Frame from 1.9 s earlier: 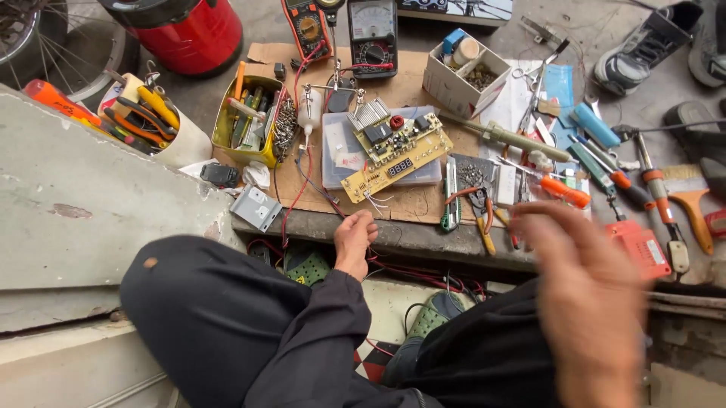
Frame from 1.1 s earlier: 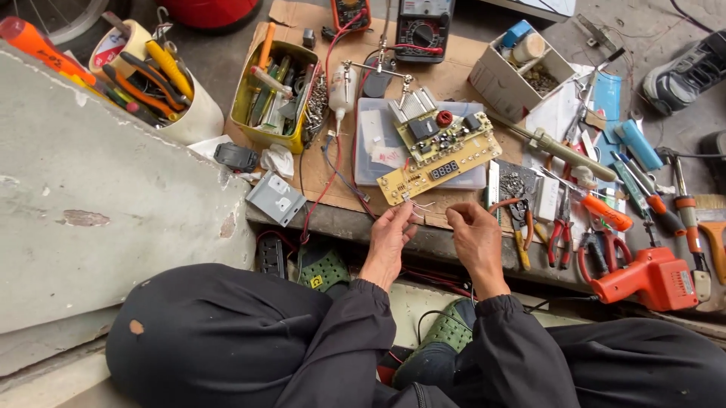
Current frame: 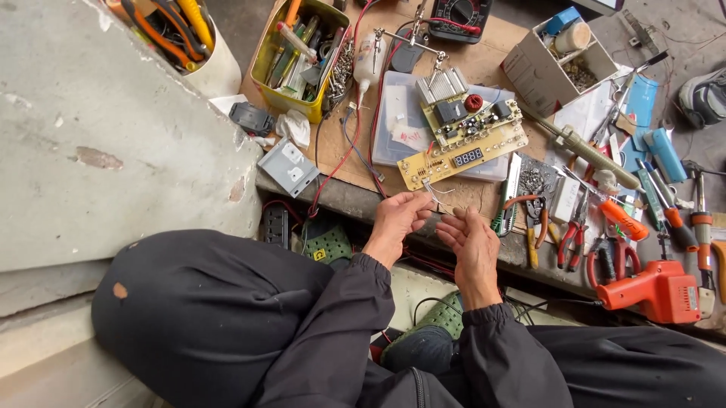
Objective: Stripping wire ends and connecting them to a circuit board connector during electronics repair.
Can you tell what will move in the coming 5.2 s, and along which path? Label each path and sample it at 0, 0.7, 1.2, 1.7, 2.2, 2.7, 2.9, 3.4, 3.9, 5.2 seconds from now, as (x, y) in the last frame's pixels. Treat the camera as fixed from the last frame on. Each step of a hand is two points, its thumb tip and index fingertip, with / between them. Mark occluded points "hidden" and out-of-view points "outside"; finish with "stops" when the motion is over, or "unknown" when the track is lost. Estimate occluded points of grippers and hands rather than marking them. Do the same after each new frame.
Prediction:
blue wire harness with white connector: (356, 148) (356, 148) (356, 148) (356, 148) (356, 148) (356, 148) (356, 148) (349, 115) (349, 157) (463, 239)
orange-handled wire cutters: (531, 207) (531, 207) (531, 207) (531, 207) (531, 207) (531, 207) (531, 207) (531, 207) (531, 207) (549, 198)
left hand: (431, 194)/(425, 196) (434, 193)/(430, 196) (375, 198)/(364, 184) (389, 210)/(387, 181) (456, 206)/(461, 196) (463, 247)/(465, 239) (423, 234)/(429, 214) (357, 126)/(346, 128) (337, 118)/(332, 122) (452, 188)/(453, 191)
right hand: (474, 209)/(457, 210) (453, 204)/(456, 192) (533, 216)/(517, 227) (467, 210)/(467, 205) (526, 204)/(522, 205) (559, 225)/(562, 223) (574, 236)/(577, 224) (520, 222)/(497, 226) (487, 224)/(475, 228) (542, 206)/(555, 207)

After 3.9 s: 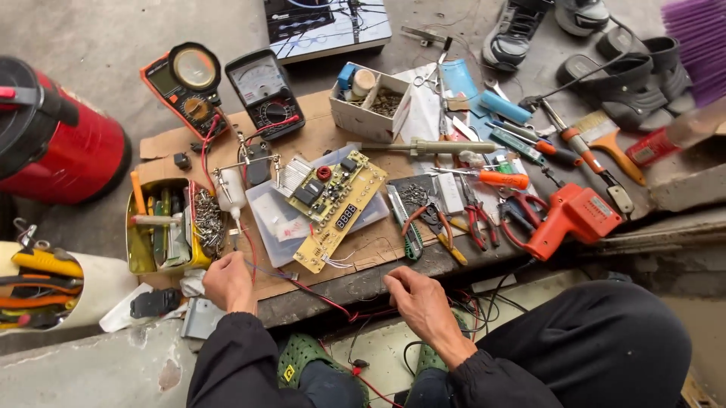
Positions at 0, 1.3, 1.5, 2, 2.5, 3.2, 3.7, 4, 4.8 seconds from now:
blue wire harness with white connector: (272, 274) (375, 308) (367, 304) (366, 291) (375, 299) (375, 304) (376, 307) (375, 310) (380, 314)
orange-handled wire cutters: (429, 215) (442, 214) (445, 219) (443, 227) stops
left hand: (236, 254)/(236, 258) (322, 284)/(330, 282) (311, 281)/(318, 280) (307, 281)/(312, 282) (334, 286)/(339, 284) (344, 297)/(351, 288) stops
right hand: (388, 280)/(386, 287) (441, 223)/(455, 215) (435, 226)/(453, 216) (416, 274)/(403, 262) (417, 272)/(412, 265) (401, 298)/(400, 286) (397, 301)/(398, 293) (393, 302)/(391, 290) (396, 290)/(393, 284)

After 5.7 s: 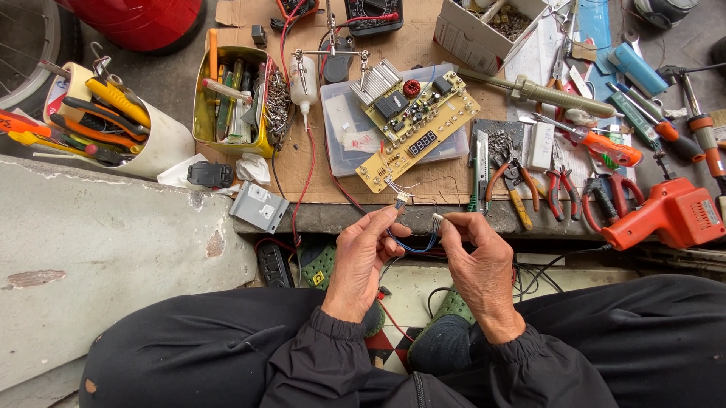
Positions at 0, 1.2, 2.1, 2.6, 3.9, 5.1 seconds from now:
blue wire harness with white connector: (417, 249) (408, 228) (441, 236) (439, 238) (412, 233) (448, 198)
orange-handled wire cutters: (512, 170) (506, 165) (476, 212) (473, 214) (433, 262) (473, 223)
left hand: (392, 213)/(398, 207) (402, 216)/(407, 215) (433, 240)/(436, 240) (433, 242)/(434, 242) (406, 237)/(408, 234) (448, 199)/(446, 196)
right hand: (445, 222)/(443, 216) (490, 167)/(514, 171) (464, 231)/(465, 217) (458, 231)/(457, 212) (431, 278)/(428, 257) (463, 228)/(459, 223)

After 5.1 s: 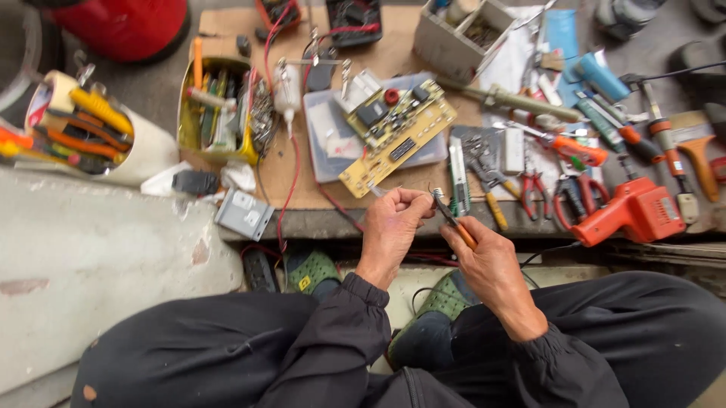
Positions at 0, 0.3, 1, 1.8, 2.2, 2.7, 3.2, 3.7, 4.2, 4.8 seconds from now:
blue wire harness with white connector: (432, 201) (446, 183) (432, 191) (436, 188) (421, 179) (420, 180) (427, 179) (435, 176) (424, 184) (406, 227)
orange-handled wire cutters: (456, 224) (475, 198) (480, 209) (476, 205) (457, 190) (462, 195) (464, 198) (466, 199) (477, 200) (455, 225)
left hand: (432, 202)/(431, 199) (452, 174)/(448, 173) (445, 190)/(444, 186) (445, 187)/(444, 186) (428, 179)/(427, 181) (430, 180)/(434, 178) (436, 180)/(439, 178) (440, 177)/(441, 176) (433, 168)/(432, 169) (374, 178)/(382, 171)
right hand: (447, 230)/(443, 225) (457, 204)/(462, 216) (458, 217)/(461, 240) (460, 211)/(463, 208) (446, 200)/(447, 205) (443, 198)/(446, 221) (446, 203)/(449, 220) (451, 206)/(452, 220) (454, 204)/(457, 224) (434, 216)/(432, 210)

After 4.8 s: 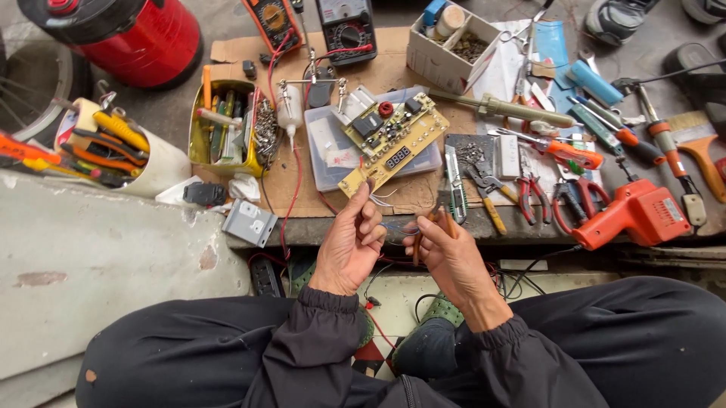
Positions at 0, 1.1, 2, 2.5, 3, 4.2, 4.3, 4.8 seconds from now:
blue wire harness with white connector: (396, 230) (381, 239) (400, 216) (417, 224) (413, 228) (384, 220) (384, 219) (381, 227)
orange-handled wire cutters: (438, 226) (442, 242) (497, 175) (521, 170) stops
yellow-handled wire stripper: (489, 190) (489, 190) (489, 190) (489, 190) (489, 190) (482, 176) (482, 176) (480, 184)
left hand: (364, 183)/(373, 178) (404, 237)/(416, 233) (405, 225)/(415, 225) (410, 229)/(423, 232) (412, 228)/(420, 232) (401, 215)/(406, 216) (396, 215)/(403, 215) (394, 221)/(400, 221)
right hand: (422, 219)/(421, 214) (423, 250)/(421, 237) (464, 193)/(471, 182) (427, 213)/(427, 216) (419, 217)/(418, 213) (477, 191)/(492, 175) (479, 189)/(495, 179) (479, 183)/(492, 177)

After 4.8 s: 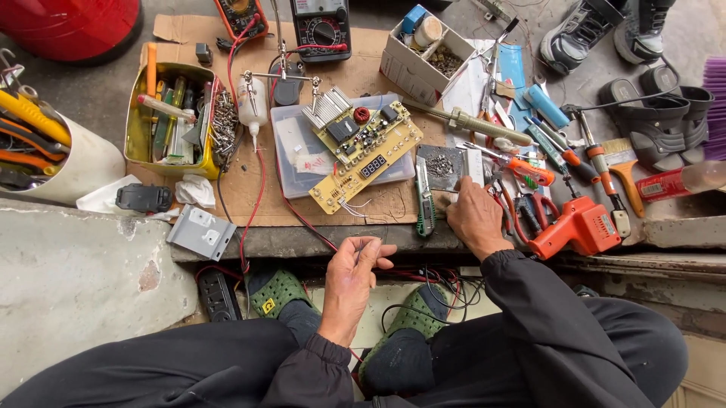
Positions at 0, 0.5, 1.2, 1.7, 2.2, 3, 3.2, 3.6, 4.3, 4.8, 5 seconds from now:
blue wire harness with white connector: (361, 252) (355, 253) (358, 255) (357, 265) (358, 265) (359, 265) (358, 265) (363, 261) (365, 261) (374, 262) (373, 259)
yellow-handled wire stripper: (451, 201) (450, 210) (553, 226) (403, 283) (397, 280) (401, 278) (401, 280) (401, 278) (402, 276) (410, 272) (406, 276)
left hand: (375, 245)/(380, 244) (360, 247)/(365, 241) (370, 256)/(371, 252) (376, 260)/(374, 259) (374, 261)/(373, 260) (379, 262)/(376, 256) (378, 261)/(376, 256) (377, 263)/(375, 259) (379, 263)/(377, 259) (376, 267)/(373, 268) (377, 261)/(382, 257)
right hand: (449, 198)/(462, 193) (455, 223)/(461, 205) (557, 209)/(534, 193) (384, 292)/(383, 295) (388, 301)/(382, 298) (391, 292)/(385, 280) (390, 288)/(389, 268) (390, 290)/(399, 263) (396, 285)/(404, 265) (401, 280)/(406, 272) (395, 282)/(397, 273)

